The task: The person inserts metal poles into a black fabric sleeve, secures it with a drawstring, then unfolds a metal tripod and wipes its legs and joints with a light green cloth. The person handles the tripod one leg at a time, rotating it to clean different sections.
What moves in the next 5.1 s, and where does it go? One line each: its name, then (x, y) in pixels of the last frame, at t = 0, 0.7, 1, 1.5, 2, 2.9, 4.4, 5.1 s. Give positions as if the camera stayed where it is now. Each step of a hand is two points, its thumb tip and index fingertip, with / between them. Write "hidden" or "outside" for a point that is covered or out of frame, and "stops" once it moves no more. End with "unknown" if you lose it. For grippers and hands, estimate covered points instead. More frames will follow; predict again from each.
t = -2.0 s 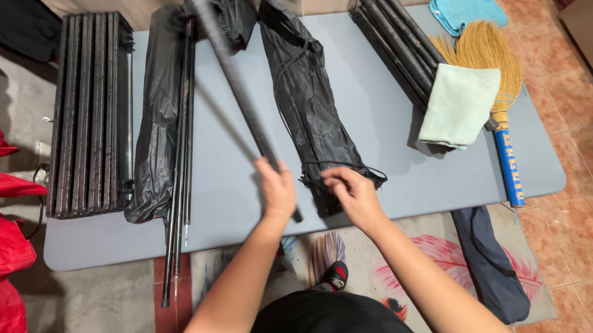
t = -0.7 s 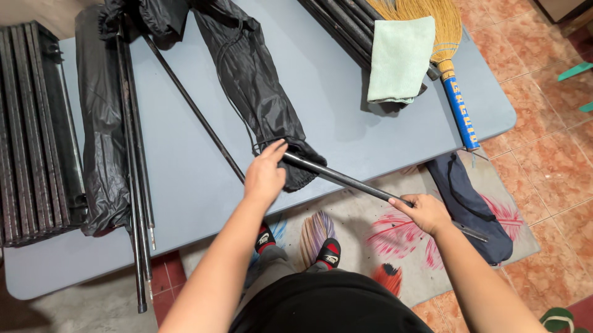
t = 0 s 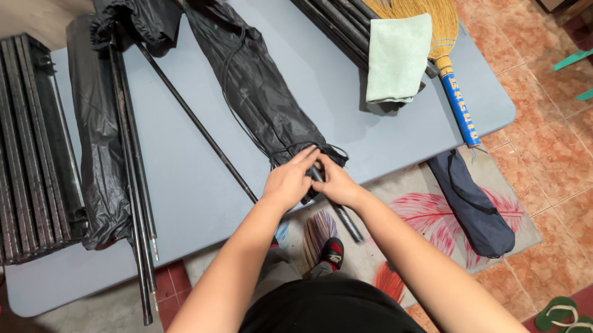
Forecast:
black metal pole: (341, 213) (321, 179) (317, 178) hidden hidden hidden hidden hidden
black metal pole: (199, 124) (199, 124) (199, 124) (199, 124) (204, 133) (354, 129) (360, 202) (347, 171)
left hand: (301, 178)/(317, 152) (296, 170)/(312, 149) (290, 171)/(304, 149) (298, 180)/(316, 163) (231, 159)/(211, 150) (298, 182)/(302, 178) (304, 168)/(325, 149) (296, 169)/(313, 139)
right hand: (313, 183)/(311, 154) (322, 192)/(321, 181) (333, 204)/(321, 192) (315, 169)/(328, 168) (328, 170)/(326, 159) (402, 169)/(404, 190) (374, 235)/(376, 227) (372, 203)/(373, 189)

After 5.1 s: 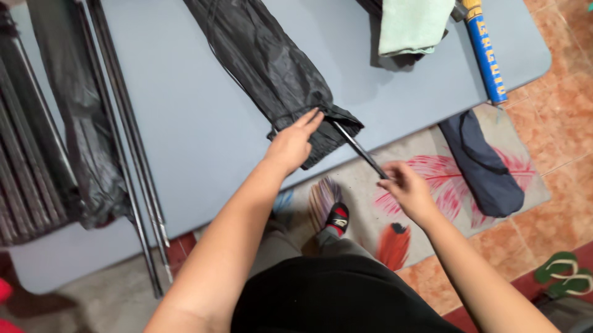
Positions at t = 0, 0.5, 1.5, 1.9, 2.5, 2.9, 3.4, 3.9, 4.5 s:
black drawstring fabric sleeve: (264, 65) (251, 63) (279, 96) (255, 96) (255, 96) (255, 96) (288, 95) (286, 81) (279, 84)
black metal pole: (358, 149) (344, 155) hidden hidden hidden hidden hidden hidden hidden
black metal pole: (130, 116) (130, 116) (130, 116) (117, 115) (190, 101) (297, 88) (369, 148) (406, 240) (412, 235)
left hand: (302, 145)/(322, 112) (310, 161)/(340, 132) (252, 141)/(262, 121) (161, 166)/(141, 146) (252, 158)/(242, 145) (319, 179)/(319, 166) (347, 203)/(347, 186) (327, 160)/(332, 156) (343, 155)/(327, 155)
right hand: (382, 182)/(383, 168) (358, 176)/(365, 163) (356, 164)/(363, 164) (245, 174)/(248, 171) (227, 138)/(230, 128) (304, 128)/(311, 128) (408, 224)/(409, 221) (444, 266)/(440, 282) (442, 250)/(441, 265)

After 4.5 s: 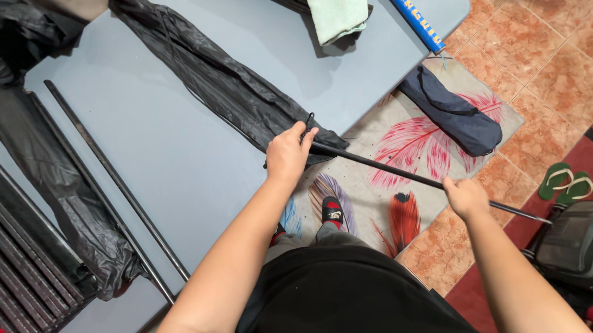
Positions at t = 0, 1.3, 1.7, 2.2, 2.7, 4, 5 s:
black drawstring fabric sleeve: (224, 85) (218, 75) (215, 63) (230, 73) (232, 70) (204, 75) (204, 75)
black metal pole: (412, 177) (331, 150) (348, 162) (343, 153) (355, 168) hidden hidden
black metal pole: (118, 181) (118, 181) (118, 181) (118, 181) (118, 181) (124, 185) (279, 65)
left hand: (314, 127)/(300, 134) (314, 145)/(316, 137) (303, 137)/(301, 118) (332, 121)/(320, 114) (349, 119)/(339, 117) (159, 214)/(133, 198) (323, 176)/(318, 157)
right hand: (445, 179)/(452, 194) (325, 153)/(329, 134) (358, 178)/(367, 165) (348, 158)/(344, 131) (384, 138)/(373, 136) (208, 182)/(195, 176) (303, 111)/(309, 127)

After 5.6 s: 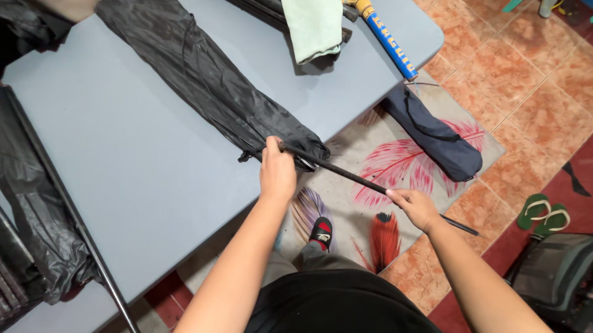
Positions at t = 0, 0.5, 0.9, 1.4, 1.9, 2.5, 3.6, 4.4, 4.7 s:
black drawstring fabric sleeve: (211, 81) (209, 78) (208, 79) (199, 78) (204, 80) (203, 83) (212, 88) (210, 98) (207, 98)
black metal pole: (375, 187) (402, 193) (406, 192) (389, 189) (386, 196) (305, 167) (297, 170) hidden hidden
left hand: (293, 160)/(294, 155) (287, 161)/(296, 136) (270, 160)/(273, 153) (272, 150)/(272, 136) (266, 160)/(277, 136) (289, 158)/(291, 157) (283, 157)/(293, 137) (259, 178)/(261, 176) (144, 205)/(120, 191)
right hand: (388, 194)/(393, 201) (379, 184)/(387, 189) (380, 186)/(385, 188) (353, 181)/(361, 187) (375, 195)/(380, 201) (308, 177)/(309, 155) (328, 190)/(319, 177) (319, 151)/(317, 150) (252, 168)/(250, 162)

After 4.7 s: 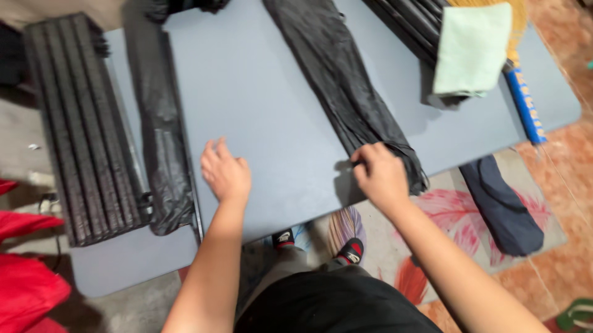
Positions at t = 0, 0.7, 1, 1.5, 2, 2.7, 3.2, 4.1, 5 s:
black drawstring fabric sleeve: (341, 83) (341, 83) (341, 83) (341, 83) (352, 78) (362, 78) (369, 81) (357, 80) (361, 82)
black metal pole: (187, 157) (236, 115) (298, 115) (423, 161) (453, 257) (458, 249) (460, 245) (414, 199) (406, 189)
left hand: (238, 160)/(224, 140) (250, 134)/(242, 123) (304, 113)/(300, 99) (403, 208)/(406, 189) (364, 163)/(373, 154) (367, 163)/(383, 139) (387, 182)/(413, 161) (375, 182)/(404, 168) (375, 180)/(405, 164)
right hand: (359, 165)/(358, 160) (292, 165)/(289, 154) (316, 139)/(316, 125) (437, 208)/(435, 208) (464, 265)/(465, 286) (460, 250)/(464, 274) (438, 227)/(437, 241) (413, 218)/(420, 217) (398, 203)/(402, 202)

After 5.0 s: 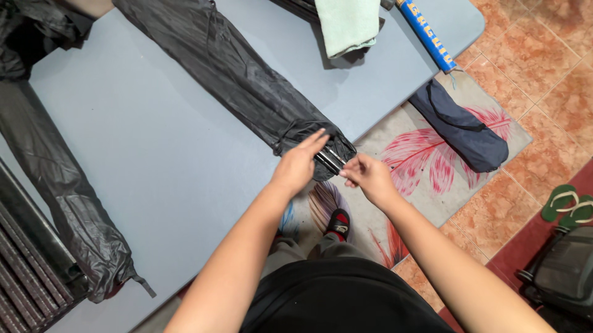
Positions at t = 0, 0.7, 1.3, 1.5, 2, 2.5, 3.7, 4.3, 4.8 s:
black drawstring fabric sleeve: (233, 74) (233, 79) (215, 87) (208, 108) (198, 123) (198, 141) (184, 133) stops
left hand: (306, 161)/(328, 134) (301, 148)/(296, 126) (309, 143)/(313, 138) (323, 142)/(324, 130) (298, 107)/(303, 76) (263, 171)/(266, 103) (279, 158)/(272, 144) (283, 155)/(277, 145) (280, 149)/(279, 133)
right hand: (341, 172)/(345, 169) (353, 141)/(348, 134) (295, 170)/(293, 148) (301, 191)/(295, 174) (307, 124)/(300, 59) (282, 142)/(275, 127) (313, 134)/(300, 120) (315, 157)/(316, 138) (315, 152)/(305, 142)

